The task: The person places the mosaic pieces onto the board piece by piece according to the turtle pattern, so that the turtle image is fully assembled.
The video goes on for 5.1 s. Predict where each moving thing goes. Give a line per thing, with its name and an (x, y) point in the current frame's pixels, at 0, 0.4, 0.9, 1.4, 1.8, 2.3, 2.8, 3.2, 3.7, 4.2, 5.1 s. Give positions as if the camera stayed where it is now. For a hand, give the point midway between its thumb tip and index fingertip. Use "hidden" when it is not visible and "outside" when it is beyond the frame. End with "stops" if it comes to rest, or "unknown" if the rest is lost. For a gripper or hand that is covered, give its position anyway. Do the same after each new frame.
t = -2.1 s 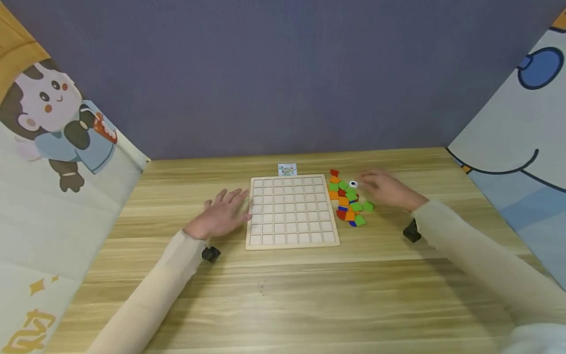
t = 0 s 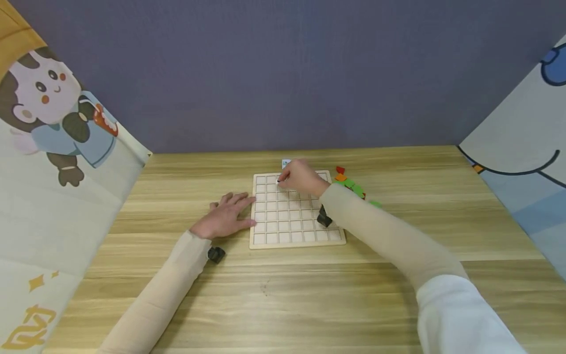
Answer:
white eye tile: (279, 183) (270, 185) (259, 187) stops
green tile: (339, 185) (339, 185) (339, 185) (339, 185) (339, 185) (339, 185) (339, 186) (337, 184) (278, 193) (259, 197) (260, 197)
right hand: (280, 185) (261, 191) (267, 193) (307, 165) (341, 172) (348, 191) (345, 190) (341, 188) (284, 197) (263, 200) (309, 175)

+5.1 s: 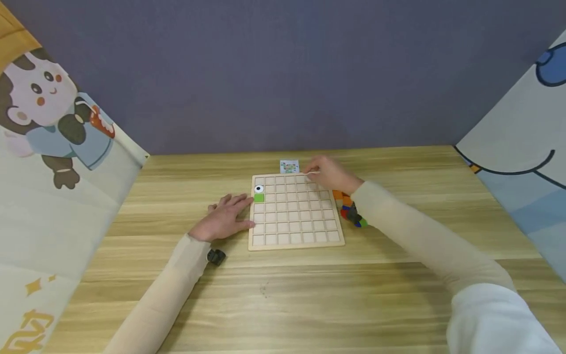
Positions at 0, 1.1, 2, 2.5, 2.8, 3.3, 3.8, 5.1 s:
red quarter-circle tile: hidden (343, 173) (352, 176) (338, 171) (294, 180) (268, 189) stops
right hand: (308, 176) (348, 175) (353, 178) (340, 173) (296, 184) (269, 191) (280, 184) (355, 186)

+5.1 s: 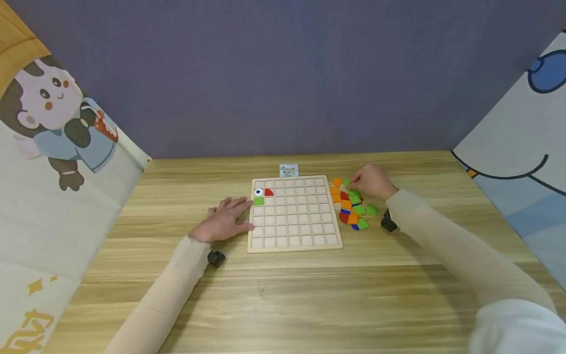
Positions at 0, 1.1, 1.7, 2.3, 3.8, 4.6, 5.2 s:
green square tile: (348, 183) (274, 201) (267, 200) stops
green square tile: (355, 200) (355, 200) (355, 200) hidden (336, 196) (273, 209) (269, 209)
right hand: (353, 189) (276, 205) (272, 203) (328, 187) (342, 201) (277, 213) (273, 214)

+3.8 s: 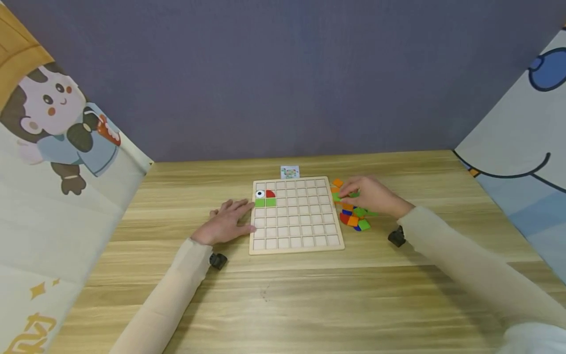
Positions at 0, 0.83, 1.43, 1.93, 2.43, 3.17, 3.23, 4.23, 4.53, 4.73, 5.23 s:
green square tile: (337, 197) (274, 211) stops
red quarter-circle tile: (345, 196) (345, 196) (345, 196) (345, 196) (345, 197) (345, 188) (343, 187) (271, 218) stops
right hand: (343, 202) (278, 214) (274, 215) (309, 195) (349, 198) (344, 193) (342, 192) (270, 223) (268, 225) (268, 224) (269, 217)

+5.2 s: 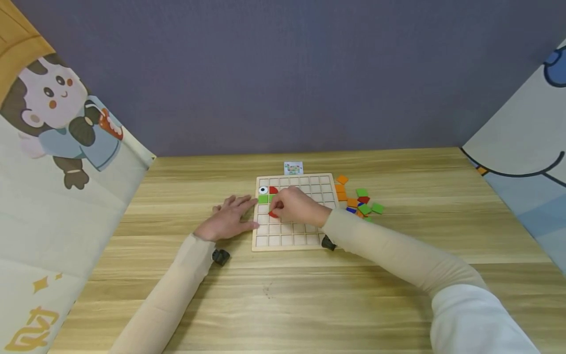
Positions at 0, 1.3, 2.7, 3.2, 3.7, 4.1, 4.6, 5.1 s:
red quarter-circle tile: (363, 200) (363, 200) (365, 191) (365, 189) (317, 187) (290, 193) stops
green square tile: (362, 192) (362, 192) (364, 182) stops
right hand: (273, 214) (283, 214) (369, 195) (364, 193) (319, 191) (292, 197) (289, 199) (309, 181)

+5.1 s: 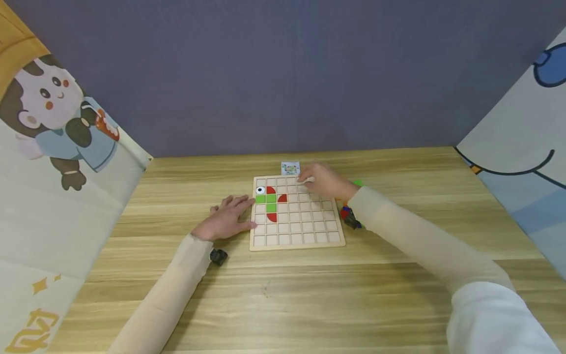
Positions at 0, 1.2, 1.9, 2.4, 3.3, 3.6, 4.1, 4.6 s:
orange square tile: hidden (339, 180) (322, 186) (285, 208) stops
right hand: (304, 185) (342, 184) (325, 190) (289, 211) (308, 194) (338, 187) (346, 189) (346, 189)

